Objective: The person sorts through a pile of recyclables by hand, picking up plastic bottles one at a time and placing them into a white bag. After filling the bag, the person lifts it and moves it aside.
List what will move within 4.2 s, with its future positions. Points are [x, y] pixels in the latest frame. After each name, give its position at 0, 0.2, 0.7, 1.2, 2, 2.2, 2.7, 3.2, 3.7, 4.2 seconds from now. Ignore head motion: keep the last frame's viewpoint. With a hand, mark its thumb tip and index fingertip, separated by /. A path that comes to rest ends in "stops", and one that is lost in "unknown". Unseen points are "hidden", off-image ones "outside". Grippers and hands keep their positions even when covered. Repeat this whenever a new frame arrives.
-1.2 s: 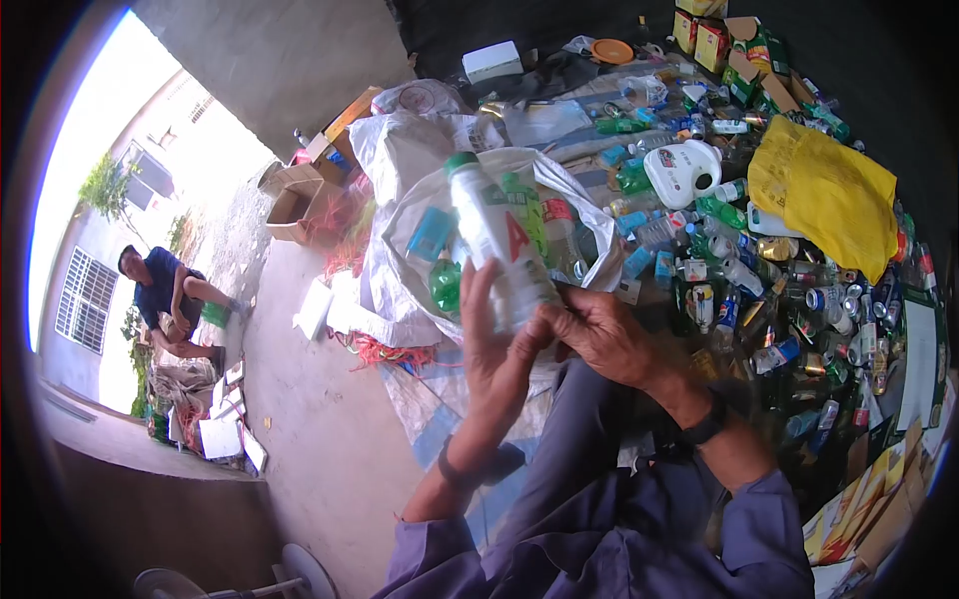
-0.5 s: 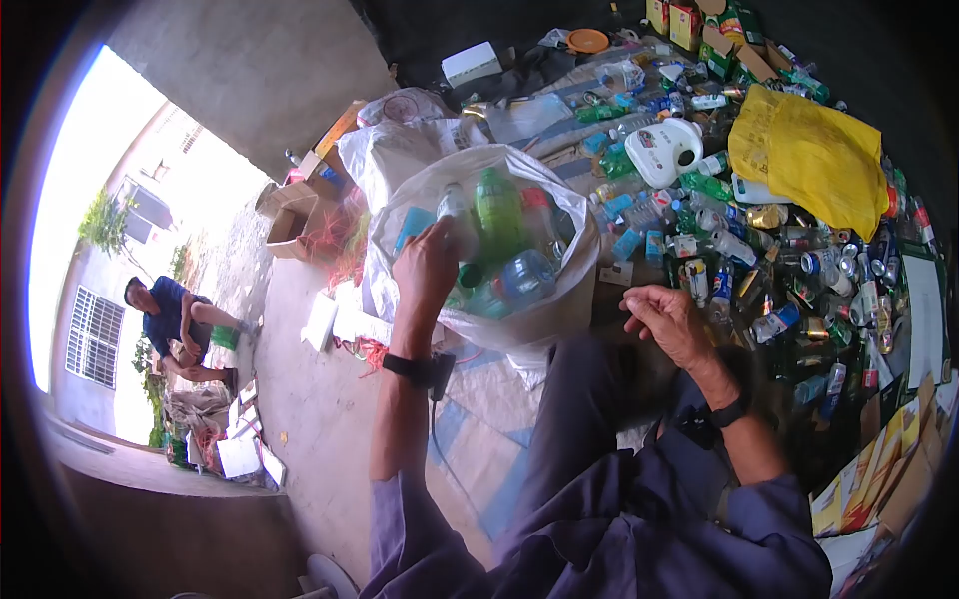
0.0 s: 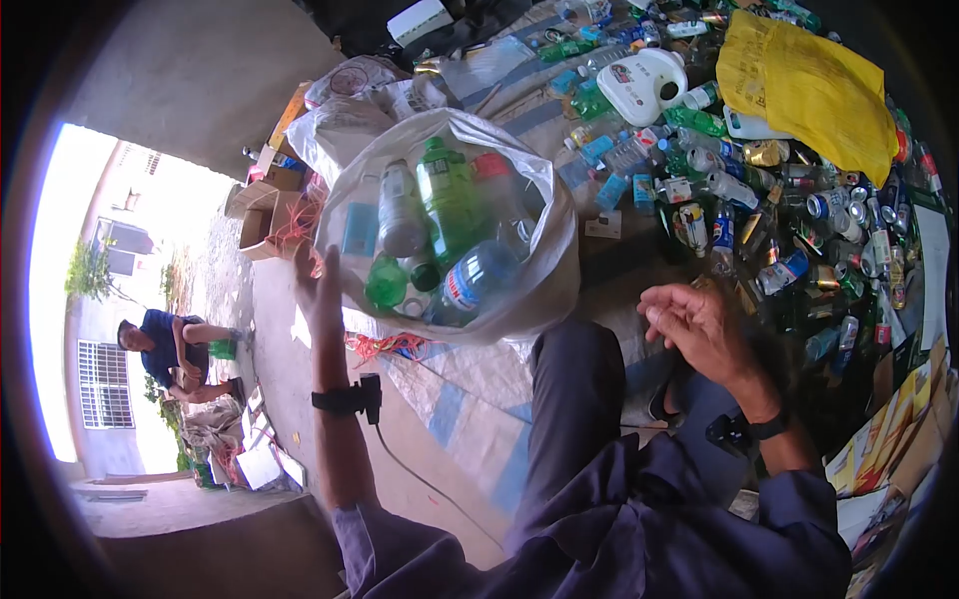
white plastic bottle with green cap: [399, 213] [399, 213] [391, 219] [384, 226] [408, 226] [410, 227] [421, 254] [451, 252] [537, 180] [633, 62]
white woven bag of bottles: [453, 232] [462, 232] [471, 248] [463, 241] [455, 238] [461, 236] [472, 254] [505, 261] [591, 203] [678, 109]
left hand: [330, 245]/[311, 234] [329, 249]/[321, 239] [336, 253]/[330, 249] [337, 241]/[335, 235] [338, 214]/[352, 224] [330, 206]/[344, 224] [331, 217]/[342, 227] [366, 254]/[359, 230] [396, 161]/[402, 164] [464, 10]/outside
right hand: [651, 309]/[642, 299] [633, 340]/[634, 314] [626, 316]/[627, 295] [594, 317]/[604, 310] [540, 192]/[552, 206] [562, 188]/[560, 210] [575, 229]/[568, 243] [625, 187]/[602, 199] [728, 94]/[704, 106] outside/[757, 3]

